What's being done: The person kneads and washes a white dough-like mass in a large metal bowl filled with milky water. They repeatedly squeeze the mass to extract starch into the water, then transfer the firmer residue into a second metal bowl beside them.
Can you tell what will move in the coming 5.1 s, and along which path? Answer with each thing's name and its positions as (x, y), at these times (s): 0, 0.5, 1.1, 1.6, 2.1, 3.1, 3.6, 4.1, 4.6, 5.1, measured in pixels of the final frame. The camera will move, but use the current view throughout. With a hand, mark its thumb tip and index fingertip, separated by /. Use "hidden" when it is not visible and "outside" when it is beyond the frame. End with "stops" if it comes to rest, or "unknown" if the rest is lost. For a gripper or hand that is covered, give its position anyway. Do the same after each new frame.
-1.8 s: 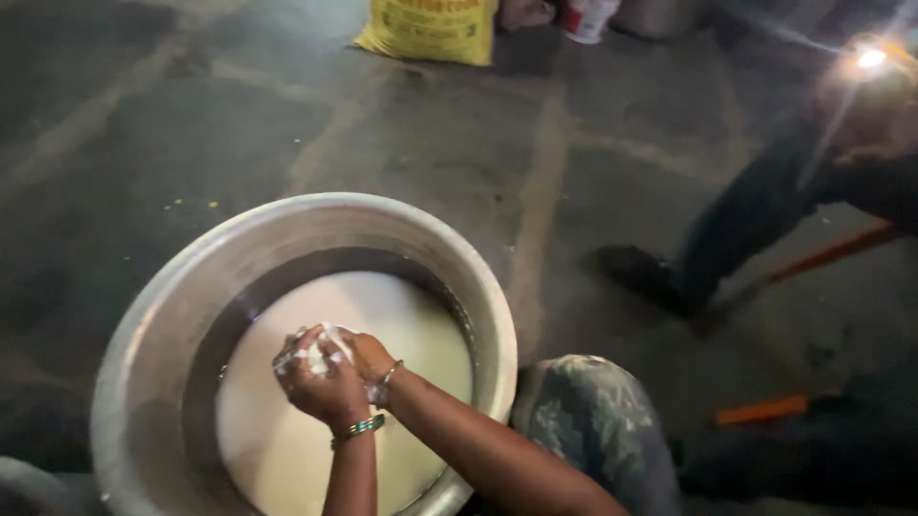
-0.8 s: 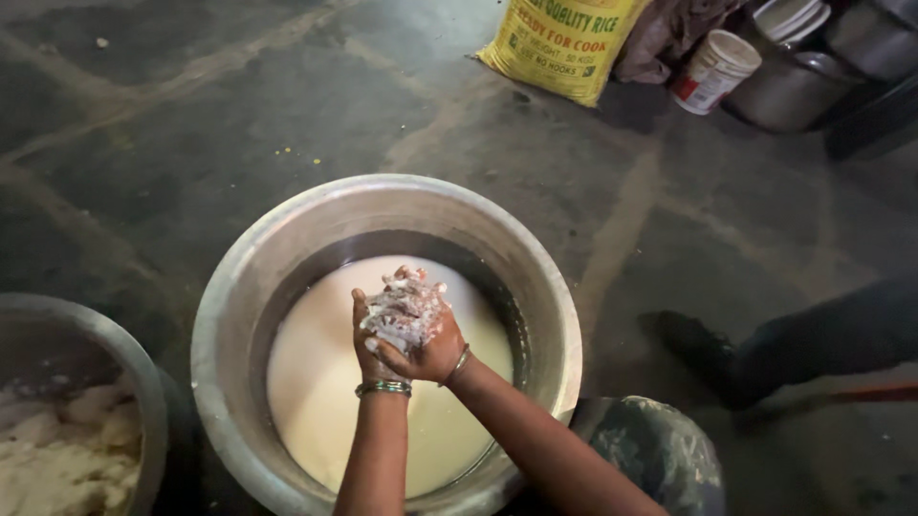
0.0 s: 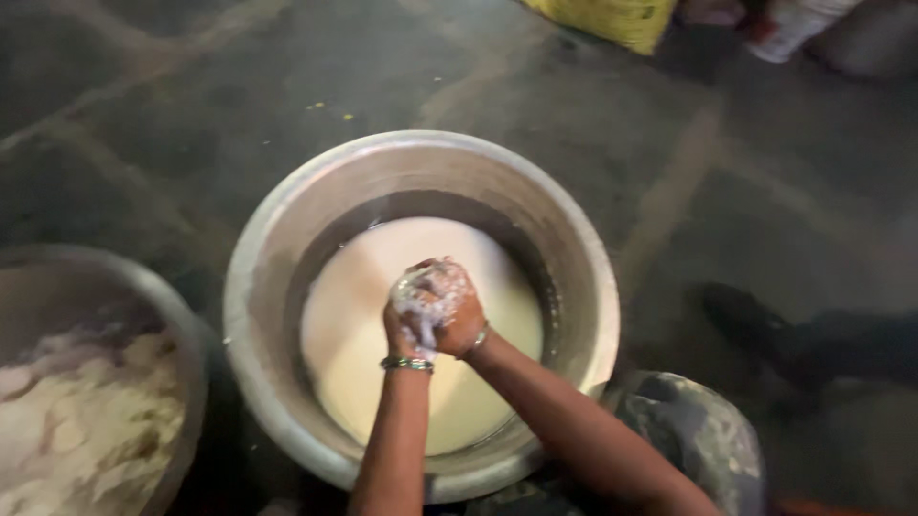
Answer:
white dough-like lump: (426, 298) (431, 295) (428, 286) (418, 280) (466, 273) (452, 286) (455, 288) (418, 293) (410, 284) (417, 297)
left hand: (404, 279)/(428, 265) (416, 279)/(433, 263) (410, 262)/(432, 248) (393, 260)/(413, 241) (449, 257)/(433, 235) (465, 268)/(458, 240) (478, 276)/(465, 252) (384, 268)/(395, 249) (361, 263)/(400, 246) (386, 274)/(429, 255)
right hand: (400, 329)/(397, 300) (408, 312)/(405, 294) (404, 301)/(399, 281) (435, 255)/(444, 218) (482, 239)/(448, 239) (455, 266)/(443, 261) (449, 272)/(439, 265) (434, 270)/(423, 276) (390, 313)/(392, 268) (392, 316)/(394, 290)

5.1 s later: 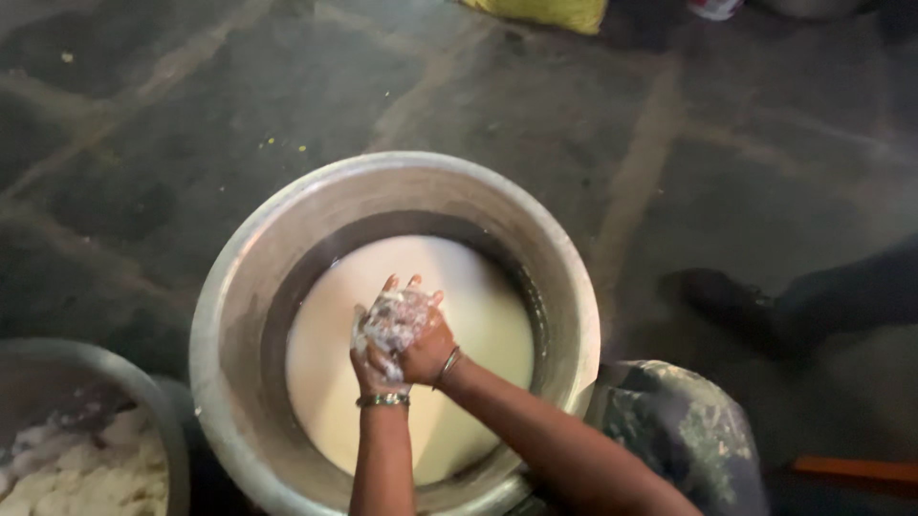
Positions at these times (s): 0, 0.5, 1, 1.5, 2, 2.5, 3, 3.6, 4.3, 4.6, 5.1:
white dough-like lump: (393, 324) (414, 300) (395, 321) (404, 311) (382, 315) (389, 318) stops
left hand: (359, 306)/(400, 278) (357, 293)/(403, 274) (375, 308)/(381, 297) (366, 293)/(384, 261) (330, 300)/(370, 271) (336, 298)/(388, 280) (362, 299)/(392, 286) (363, 302)/(392, 287) (363, 304)/(389, 289) stops
right hand: (369, 350)/(367, 323) (420, 266)/(408, 265) (392, 321)/(384, 306) (400, 288)/(392, 283) (372, 317)/(369, 309) (371, 320)/(370, 314) stops

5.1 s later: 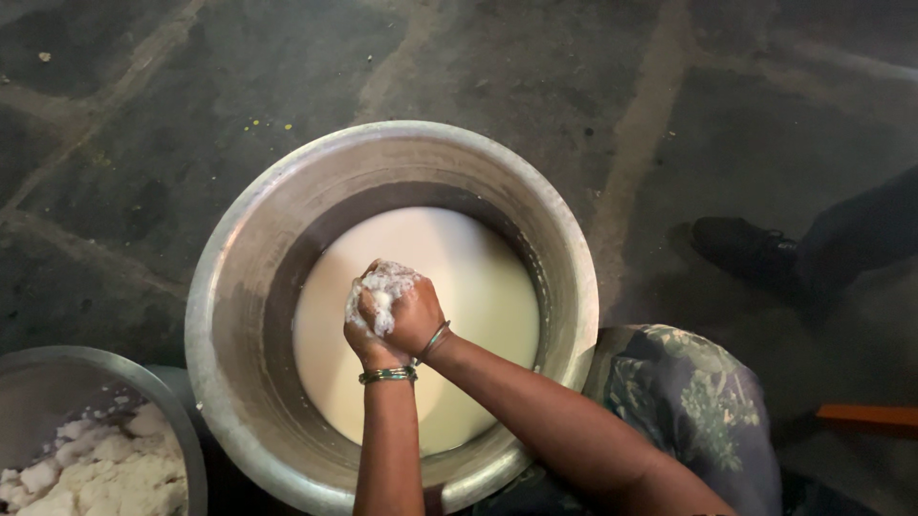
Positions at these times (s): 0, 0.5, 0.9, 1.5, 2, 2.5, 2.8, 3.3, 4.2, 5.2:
white dough-like lump: (382, 298) (404, 275) (401, 279) (401, 291) (395, 287) (396, 289) (387, 289) (393, 293) (397, 296) (402, 299)
left hand: (357, 285)/(377, 268) (346, 274)/(381, 247) (345, 282)/(372, 256) (362, 269)/(387, 258) (346, 268)/(376, 254) (349, 270)/(378, 256) (344, 277)/(382, 258) (360, 274)/(387, 268) (361, 278)/(390, 267) (366, 279)/(388, 278)
right hand: (359, 295)/(364, 296) (403, 239)/(392, 245) (405, 236)/(385, 254) (390, 268)/(381, 273) (397, 259)/(383, 269) (378, 281)/(375, 286) (367, 288)/(368, 292) (372, 284)/(373, 288) stops

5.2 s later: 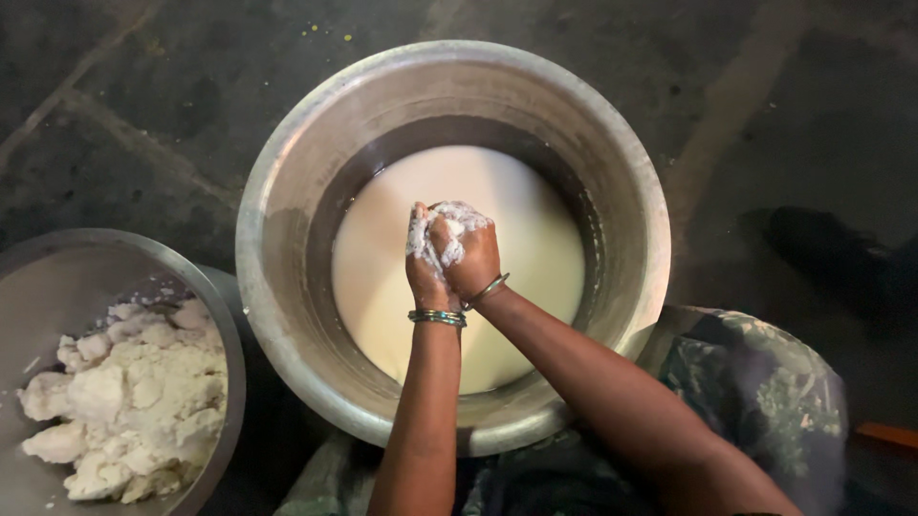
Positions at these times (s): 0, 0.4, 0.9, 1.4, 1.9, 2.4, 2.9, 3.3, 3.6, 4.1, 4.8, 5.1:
white dough-like lump: (440, 241) (456, 231) (504, 210) (342, 186) (185, 341) stops
left hand: (415, 213)/(438, 215) (416, 198)/(443, 196) (402, 212)/(416, 210) (392, 197)/(388, 205) (407, 190)/(405, 197) (466, 236)/(455, 206) (476, 243)/(450, 216) (467, 244)/(441, 216) (472, 253)/(446, 231) (479, 249)/(456, 223) (454, 260)/(443, 239) (429, 257)/(422, 261)
right hand: (431, 219)/(429, 224) (452, 210)/(444, 204) (504, 175)/(479, 183) (250, 169)/(228, 211) (332, 119)/(306, 132) (506, 203)/(519, 212) (493, 228)/(507, 222) (530, 193)/(521, 204) (533, 214)/(522, 216) (529, 217)/(526, 191) (489, 179)/(484, 181) (533, 190)/(530, 198)

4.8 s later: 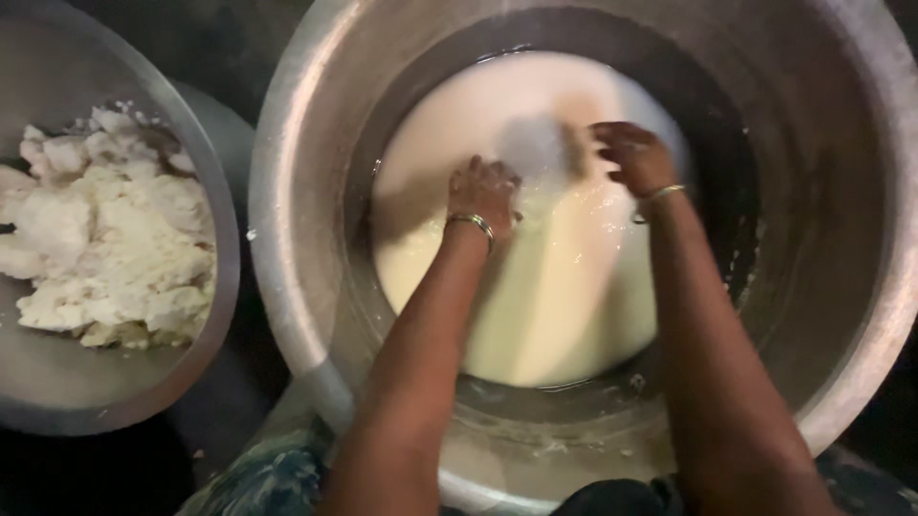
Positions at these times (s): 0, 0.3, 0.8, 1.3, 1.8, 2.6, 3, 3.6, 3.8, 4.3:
left hand: (516, 216)/(514, 182) (489, 201)/(478, 199) (464, 186)/(478, 184) (500, 165)/(498, 124) (522, 166)/(517, 118) (504, 223)/(508, 187) (504, 294)/(517, 232) (470, 361)/(481, 321) (473, 373)/(485, 335) (469, 361)/(479, 322)
right hand: (607, 135)/(598, 132) (648, 165)/(636, 171) (628, 156)/(625, 152) (456, 256)/(443, 246) (418, 307)/(414, 289) (535, 233)/(530, 214) (534, 246)/(532, 227) (523, 306)/(524, 305) (520, 328)/(513, 319) (566, 310)/(582, 315)

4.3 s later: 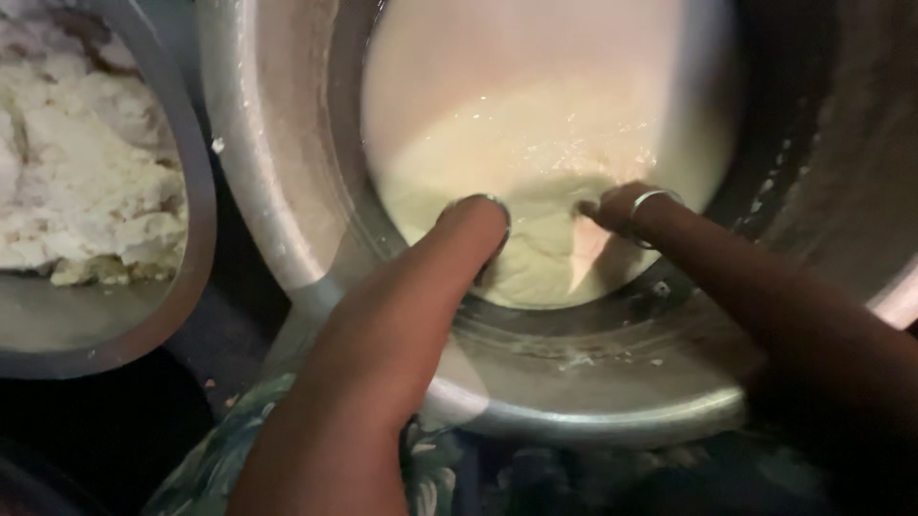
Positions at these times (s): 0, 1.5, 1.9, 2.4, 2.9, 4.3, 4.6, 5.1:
white dough-like lump: hidden (550, 151) (573, 154) (530, 125) (513, 101) (544, 127) (519, 134) (519, 151)
left hand: (477, 274)/(484, 234) (570, 141)/(542, 62) (589, 100)/(545, 18) (425, 113)/(477, 64) (419, 75)/(467, 16) (483, 62)/(531, 34) (445, 63)/(530, 35) (450, 60)/(525, 55)
right hand: (577, 217)/(592, 222) (585, 106)/(548, 88) (631, 79)/(579, 80) (642, 80)/(552, 53) (543, 121)/(543, 44) (570, 132)/(578, 67) (487, 192)/(500, 122) (471, 186)/(486, 143)

